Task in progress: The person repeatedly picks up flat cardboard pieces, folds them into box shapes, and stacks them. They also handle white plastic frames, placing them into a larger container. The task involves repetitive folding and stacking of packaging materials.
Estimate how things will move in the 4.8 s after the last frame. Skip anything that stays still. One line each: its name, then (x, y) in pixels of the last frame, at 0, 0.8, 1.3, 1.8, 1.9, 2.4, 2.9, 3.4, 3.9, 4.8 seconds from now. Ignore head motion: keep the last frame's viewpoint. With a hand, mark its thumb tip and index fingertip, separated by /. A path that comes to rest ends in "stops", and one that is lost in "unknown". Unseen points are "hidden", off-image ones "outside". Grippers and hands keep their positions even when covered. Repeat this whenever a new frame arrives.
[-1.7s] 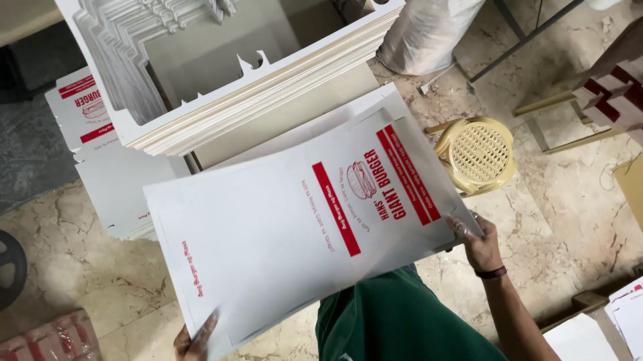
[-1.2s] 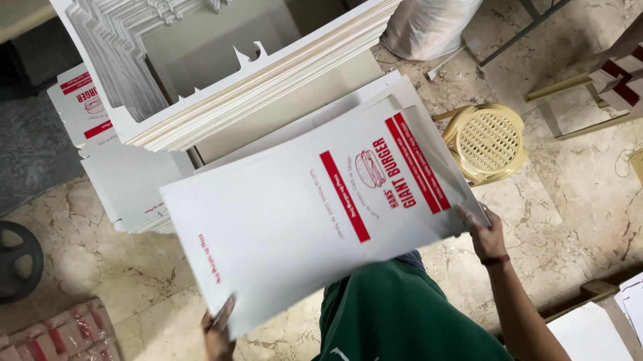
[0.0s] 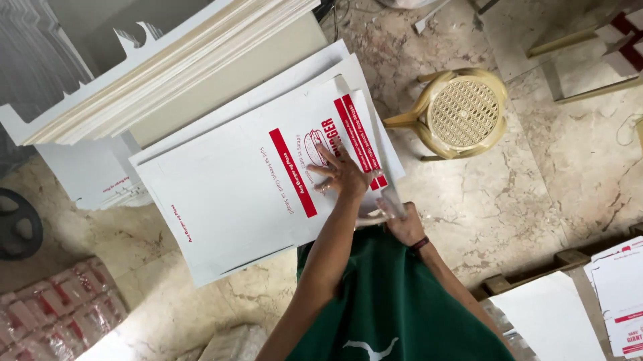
left hand: (377, 175)/(336, 141) (318, 103)/(310, 80) (331, 133)/(334, 97) (335, 146)/(342, 116) (337, 149)/(340, 114) (257, 126)/(247, 110) (275, 190)/(275, 156) (299, 233)/(323, 227) (280, 235)/(308, 214) (294, 228)/(317, 201)
right hand: (383, 213)/(389, 229) (365, 106)/(372, 123) (346, 74)/(362, 80) (303, 100)/(333, 102) (314, 82)/(334, 90) (423, 139)/(441, 135) (323, 225)/(329, 225) (311, 230)/(312, 237) (310, 233)/(316, 232) (308, 230)/(304, 245)

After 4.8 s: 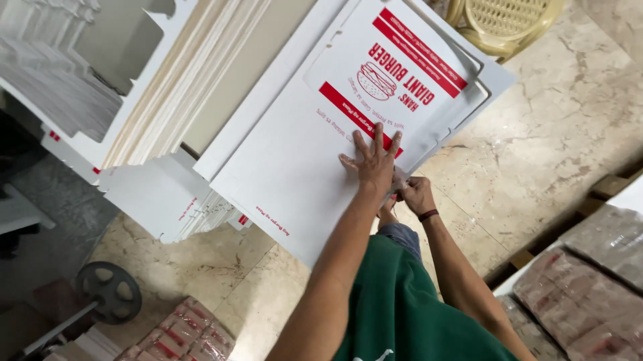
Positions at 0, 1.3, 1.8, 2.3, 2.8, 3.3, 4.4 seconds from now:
stack of printed burger box blanks: (347, 125) (347, 125) (347, 125) (347, 125) (347, 125) (347, 125) (372, 180)
left hand: (383, 174)/(398, 135) (342, 217)/(350, 182) (309, 261)/(315, 218) (304, 256)/(313, 214) (293, 248)/(316, 214) (302, 248)/(319, 210) (311, 150)/(314, 125)
right hand: (394, 176)/(396, 193) (403, 195)/(410, 193) (307, 268)/(311, 271) (316, 261)/(323, 271) (312, 255)/(313, 268) (304, 265)/(305, 279) (391, 263)/(396, 261)

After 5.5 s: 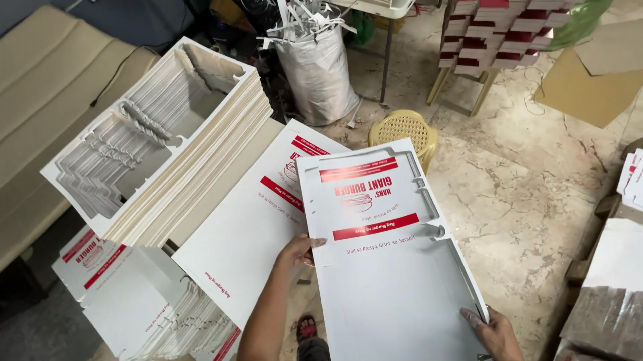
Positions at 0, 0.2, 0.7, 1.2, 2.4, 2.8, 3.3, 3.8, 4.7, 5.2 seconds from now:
stack of printed burger box blanks: (387, 256) (374, 245) (257, 251) (265, 241) (274, 234) stops
left hand: (325, 242)/(324, 245) (311, 242)/(312, 240) (291, 320)/(290, 312) (283, 293)/(287, 297) (347, 197)/(330, 170) (342, 198)/(331, 171) (356, 202)/(343, 178) (362, 200)/(349, 182) (351, 193)/(341, 177) (349, 205)/(341, 177)
right hand: (464, 310)/(466, 318) (472, 296)/(476, 306) (344, 177)/(333, 165) (295, 173)/(301, 167) (344, 176)/(346, 178) (343, 173)/(353, 175) (364, 191)/(375, 196) (372, 197)/(377, 198) (364, 191)/(372, 203) (357, 193)/(364, 207)

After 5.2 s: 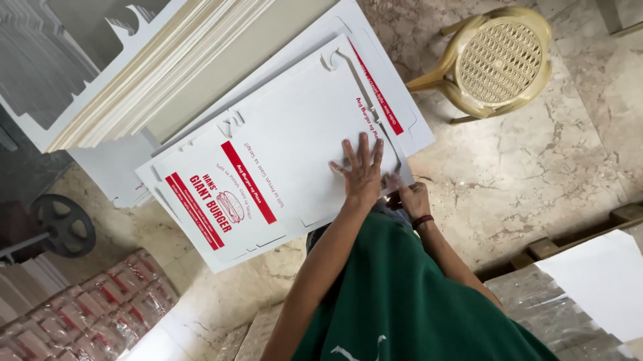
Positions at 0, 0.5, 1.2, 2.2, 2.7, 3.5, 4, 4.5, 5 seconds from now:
stack of printed burger box blanks: (276, 160) (275, 170) (292, 167) (289, 174) (289, 174) (315, 163) (318, 168) (298, 167) (305, 151)
left hand: (372, 185)/(379, 145) (368, 179)/(371, 149) (295, 235)/(296, 194) (286, 228)/(297, 197) (275, 234)/(292, 201) (210, 236)/(192, 231) (238, 260)/(239, 245) (216, 261)/(216, 260) (207, 268)/(208, 268)
right hand: (388, 180)/(388, 197) (393, 183)/(396, 193) (321, 223)/(317, 236) (317, 227)/(319, 246) (303, 238)/(305, 233) (315, 232)/(315, 239) (316, 233)/(317, 244) (412, 174)/(421, 170) (407, 164)/(412, 152)

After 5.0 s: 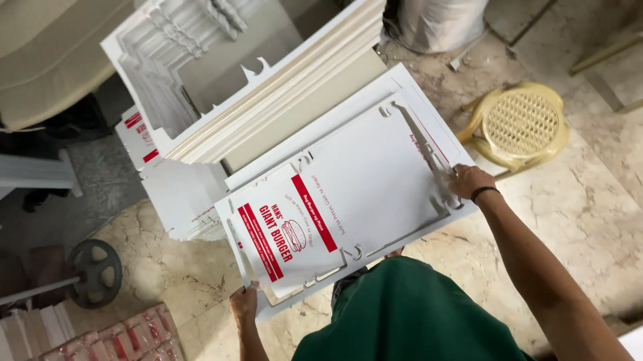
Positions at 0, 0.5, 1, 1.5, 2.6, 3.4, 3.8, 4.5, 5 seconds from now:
white cardboard offcut frame: (352, 266) (337, 206) (336, 207) (345, 219) (220, 11) (274, 70) (288, 85) (289, 96) (283, 91)
left hand: (256, 282)/(255, 286) (192, 248)/(189, 245) (151, 256)/(148, 253) (169, 271)/(162, 267) (25, 81)/(25, 82) (161, 101)/(129, 101) outside outside outside
right hand: (453, 183)/(456, 176) (453, 99)/(454, 106) (488, 63)/(484, 61) (502, 76)/(502, 77) outside outside outside outside outside

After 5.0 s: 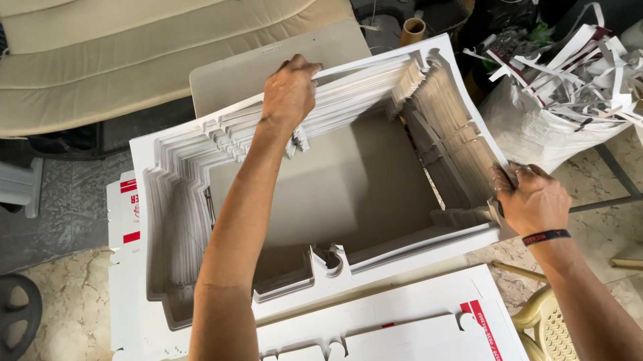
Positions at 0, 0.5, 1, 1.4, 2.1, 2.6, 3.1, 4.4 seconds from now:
stack of printed burger box blanks: (387, 344) (387, 344) (387, 344) (387, 344) (387, 344) (387, 344) (387, 344) outside
white cardboard offcut frame: (334, 276) (336, 277) (337, 267) (341, 264) (343, 260) (339, 268) (328, 245) (328, 245)
left hand: (308, 85)/(321, 71) (296, 93)/(310, 82) (186, 164)/(127, 144) (151, 209)/(138, 188) (151, 212)/(145, 202) (228, 345)/(232, 291) outside outside
right hand: (494, 171)/(512, 183) (499, 166)/(519, 173) (495, 165)/(522, 174) (511, 138)/(522, 146) (492, 170)/(519, 186) (467, 249)/(455, 230) (504, 321)/(518, 291) outside

